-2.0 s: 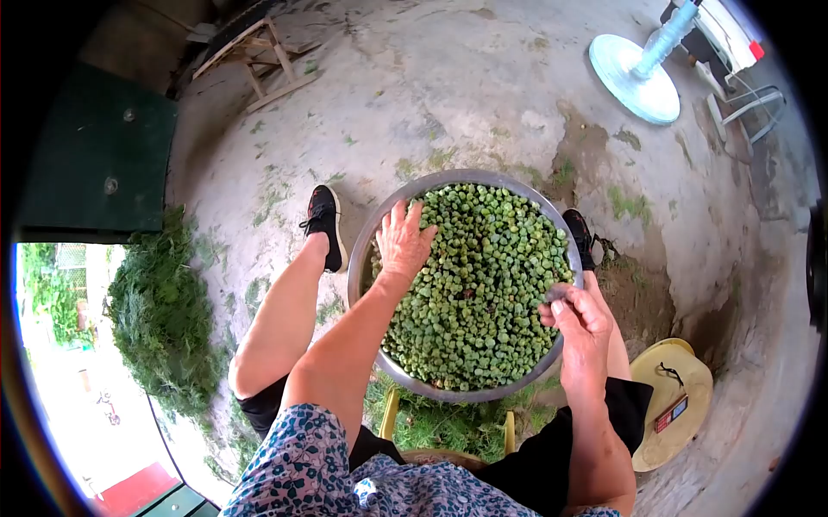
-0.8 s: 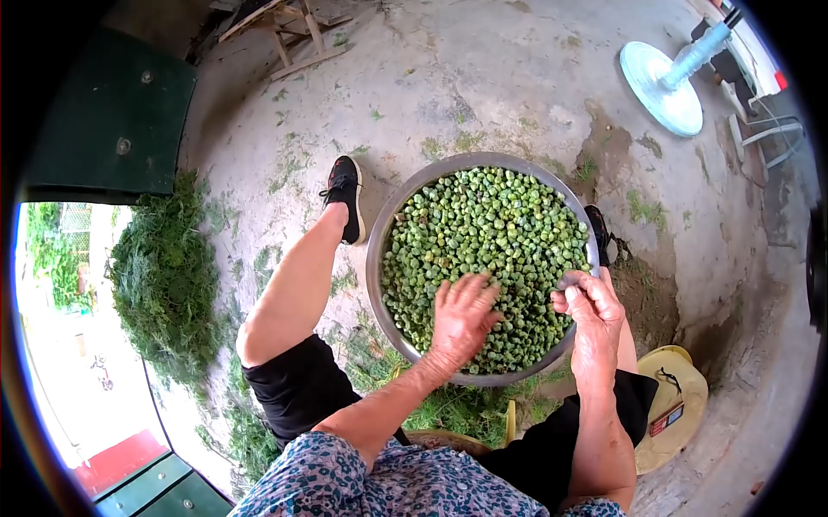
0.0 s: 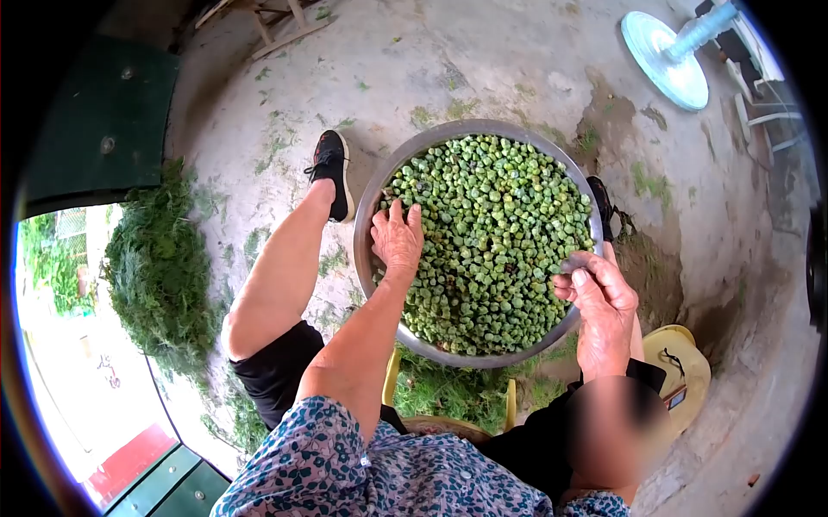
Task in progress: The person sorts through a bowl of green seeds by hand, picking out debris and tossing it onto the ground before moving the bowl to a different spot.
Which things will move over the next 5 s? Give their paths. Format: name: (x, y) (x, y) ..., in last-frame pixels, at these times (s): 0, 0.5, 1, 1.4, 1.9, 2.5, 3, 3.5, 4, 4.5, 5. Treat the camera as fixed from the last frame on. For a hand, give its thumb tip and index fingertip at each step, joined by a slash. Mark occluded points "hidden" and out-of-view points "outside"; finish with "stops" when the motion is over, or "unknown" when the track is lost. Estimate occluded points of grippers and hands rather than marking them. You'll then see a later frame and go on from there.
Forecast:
left hand: (418, 209)/(399, 202) (480, 225)/(464, 209) (516, 250)/(511, 222) (444, 189)/(436, 166) (470, 214)/(451, 203) (533, 291)/(530, 257) (499, 174)/(495, 155) (476, 200)/(467, 189) (474, 254)/(466, 227) (487, 304)/(487, 282) (353, 236)/(368, 221)
right hand: (582, 272)/(573, 257) (582, 272)/(574, 256) (580, 269)/(573, 255) (587, 273)/(574, 261) (579, 275)/(567, 260) (580, 270)/(573, 258) (587, 272)/(573, 267) (589, 276)/(575, 264) (579, 274)/(567, 262) (554, 273)/(549, 258) (555, 285)/(553, 273)

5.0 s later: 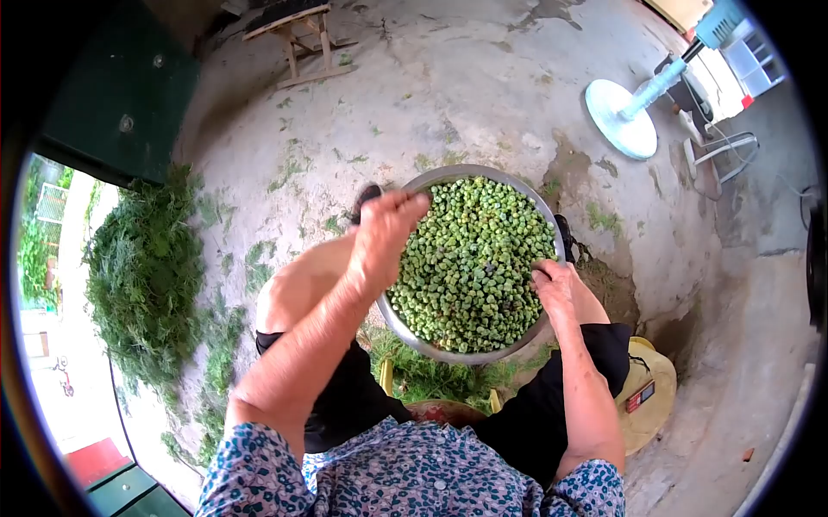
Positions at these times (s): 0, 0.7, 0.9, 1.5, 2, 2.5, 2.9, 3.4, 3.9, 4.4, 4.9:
left hand: (425, 203)/(426, 201) (365, 100)/(373, 101) (359, 99)/(370, 98) (362, 100)/(375, 99) (364, 99)/(374, 100) (351, 97)/(361, 97) (328, 98)/(339, 97) (501, 204)/(501, 207) (490, 238)/(492, 227) (473, 190)/(481, 181) (476, 198)/(483, 191)
right hand: (534, 273)/(531, 265) (428, 245)/(438, 230) (416, 260)/(423, 240) (468, 224)/(469, 217) (466, 219)/(466, 214) (450, 206)/(450, 205) (461, 216)/(464, 216) (466, 223)/(468, 224) (430, 205)/(429, 206) (349, 212)/(350, 210) (357, 238)/(357, 236)

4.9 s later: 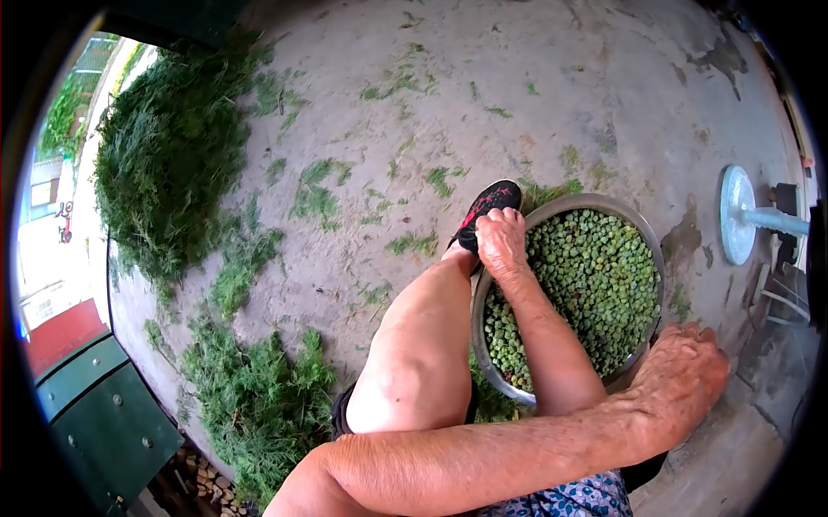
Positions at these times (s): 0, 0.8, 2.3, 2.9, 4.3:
left hand: (696, 386)/(701, 375) (674, 404)/(674, 395) (661, 412)/(660, 412) (657, 418)/(657, 411) (634, 423)/(635, 415)
right hand: (479, 229)/(481, 228) (478, 298)/(447, 234) (467, 255)/(460, 245) (628, 238)/(631, 220) (594, 286)/(597, 281)

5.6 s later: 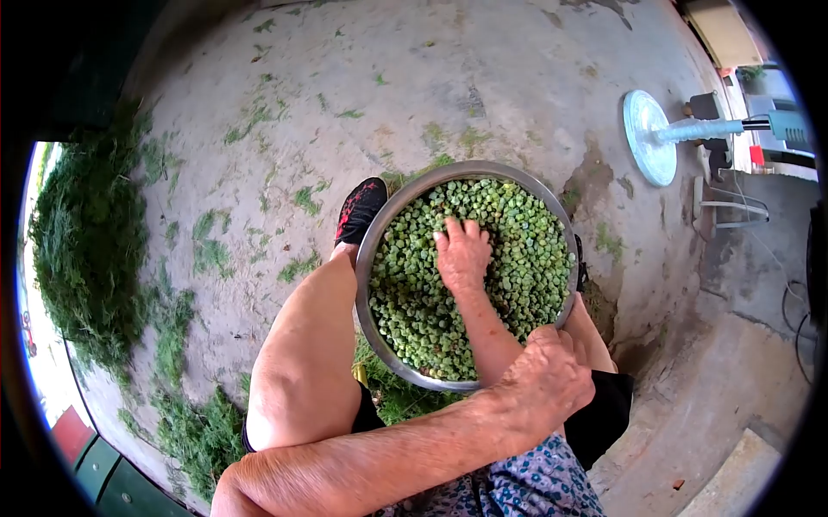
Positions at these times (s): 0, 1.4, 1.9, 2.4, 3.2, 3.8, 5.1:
left hand: (557, 389)/(555, 380) (546, 385)/(547, 375) (540, 387)/(541, 382) (546, 381)/(548, 376) (570, 336)/(573, 309) (539, 340)/(543, 314) (517, 370)/(514, 354)
right hand: (438, 236)/(450, 222) (437, 244)/(451, 218) (458, 229)/(463, 219) (459, 219)/(463, 218) (557, 295)/(555, 292) (565, 274)/(561, 272) (435, 257)/(442, 233)

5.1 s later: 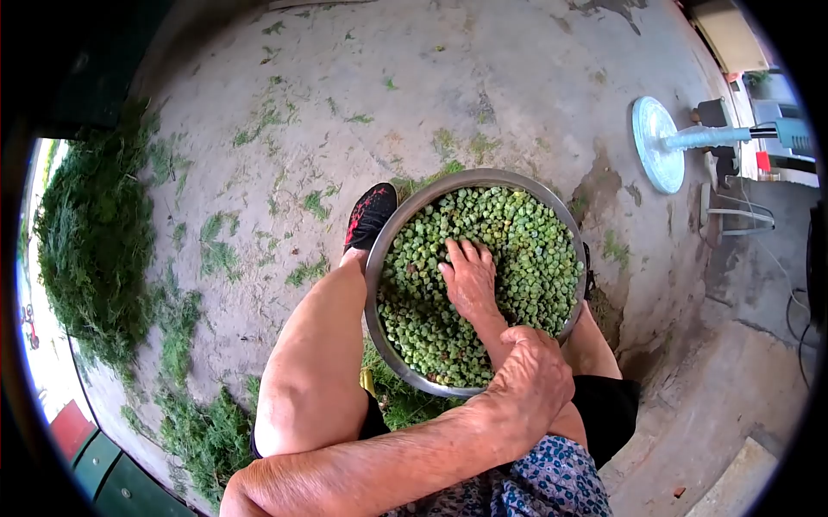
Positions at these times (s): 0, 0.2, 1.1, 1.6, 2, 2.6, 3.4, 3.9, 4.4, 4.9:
small green seed: hidden hidden hidden (543, 280) (532, 415) (458, 494) hidden hidden hidden hidden
left hand: (525, 381)/(523, 364) (518, 379)/(516, 362) (520, 380)/(517, 363) (489, 368)/(487, 372) (527, 431)/(537, 406) (455, 501)/(457, 494) (444, 462)/(447, 452) (452, 466)/(452, 453) (470, 491)/(477, 478) (517, 256)/(514, 225)
right hand: (445, 265)/(452, 241) (482, 241)/(484, 229) (487, 218)/(492, 209) (550, 284)/(549, 269) (538, 416)/(535, 406) (462, 494)/(459, 481) (452, 444)/(440, 436) (470, 446)/(452, 444) (485, 435)/(460, 430) (525, 350)/(504, 336)

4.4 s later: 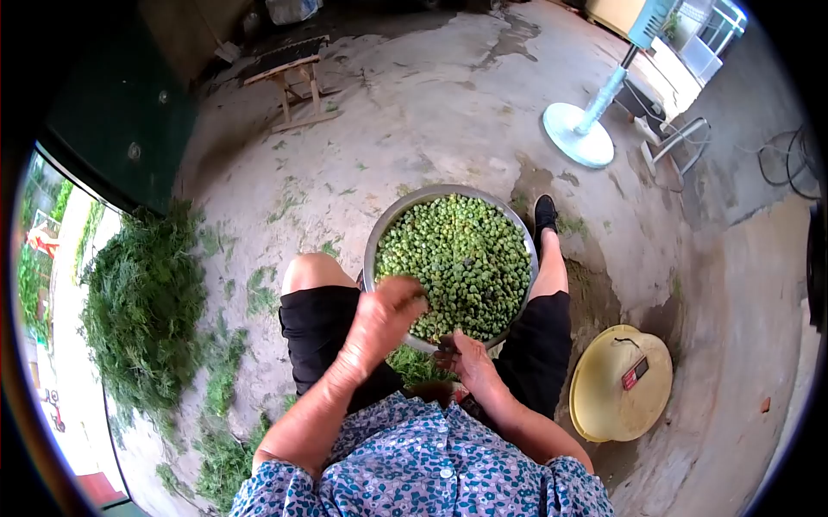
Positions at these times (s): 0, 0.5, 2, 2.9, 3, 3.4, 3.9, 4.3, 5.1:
left hand: (420, 308)/(420, 291) (370, 146)/(373, 145) (446, 199)/(447, 189) (428, 198)/(442, 196) (427, 198)/(440, 197) (421, 179)/(429, 174) (422, 169)/(427, 164) (430, 188)/(434, 182) (456, 238)/(456, 234)
right hand: (459, 330)/(442, 339) (458, 251)/(448, 256) (470, 214)/(469, 212) (423, 345)/(413, 339) (420, 350)/(408, 344) (481, 264)/(481, 255) (447, 247)/(455, 234) (431, 241)/(433, 228) (453, 212)/(466, 204)

